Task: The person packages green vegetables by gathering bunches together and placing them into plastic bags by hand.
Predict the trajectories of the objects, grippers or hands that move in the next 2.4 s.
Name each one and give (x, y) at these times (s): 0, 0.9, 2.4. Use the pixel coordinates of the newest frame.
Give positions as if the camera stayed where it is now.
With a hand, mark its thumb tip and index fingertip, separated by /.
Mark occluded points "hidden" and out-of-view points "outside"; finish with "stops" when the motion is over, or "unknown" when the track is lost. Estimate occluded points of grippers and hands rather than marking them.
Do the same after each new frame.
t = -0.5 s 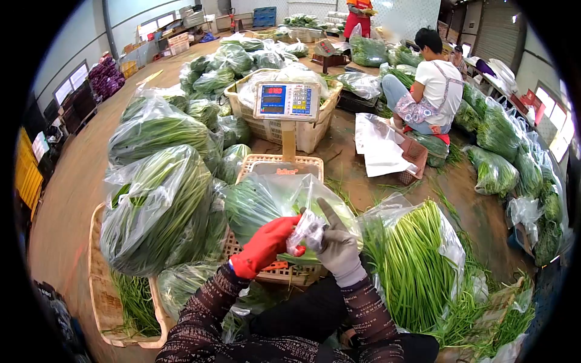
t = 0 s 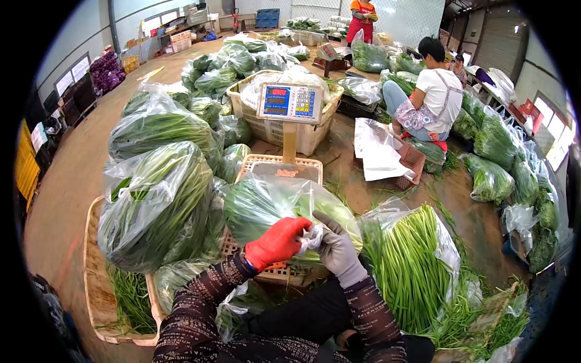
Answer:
clear plastic bag of green vegetables: (289, 214) (290, 220) (225, 34)
left hand: (307, 241)/(307, 225) (292, 242)/(304, 220) (215, 62)/(198, 40)
right hand: (320, 233)/(315, 214) (411, 274)/(410, 269) (388, 303)/(383, 299)

